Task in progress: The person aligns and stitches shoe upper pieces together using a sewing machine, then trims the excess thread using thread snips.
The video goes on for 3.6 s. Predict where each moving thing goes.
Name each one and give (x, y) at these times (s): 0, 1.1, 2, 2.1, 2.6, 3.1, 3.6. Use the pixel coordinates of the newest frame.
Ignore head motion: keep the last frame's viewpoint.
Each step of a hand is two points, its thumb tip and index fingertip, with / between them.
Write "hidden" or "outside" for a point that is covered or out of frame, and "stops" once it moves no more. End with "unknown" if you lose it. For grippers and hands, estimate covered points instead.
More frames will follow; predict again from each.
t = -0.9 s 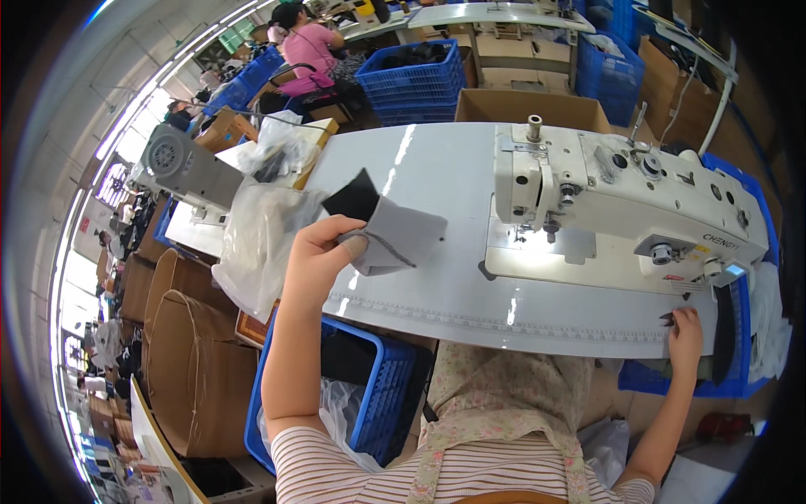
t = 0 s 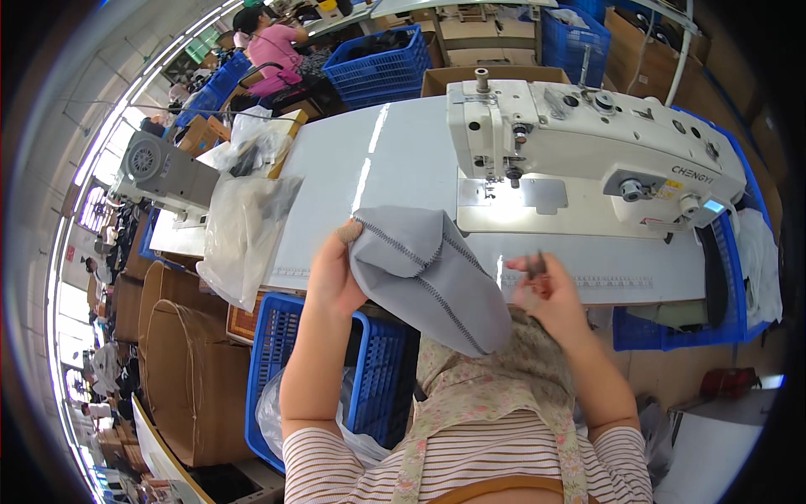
grey fabric shoe upper: (426, 277) (445, 299) (441, 279) (440, 282) (426, 265) (406, 248) (378, 256)
orange thread snips: (536, 268) (524, 270) (555, 295) (552, 290) (562, 268) (501, 294) (428, 321)
left hand: (354, 223)/(376, 214) (333, 260)/(368, 235) (341, 275)/(363, 249) (343, 275)/(369, 249) (352, 268)/(395, 253) (333, 272)/(371, 250) (312, 287)/(351, 255)
right hand: (516, 288)/(526, 260) (497, 293)/(506, 280) (532, 313)/(531, 275) (528, 312)/(531, 278) (564, 238)/(539, 227) (474, 320)/(459, 302) (450, 330)/(434, 302)

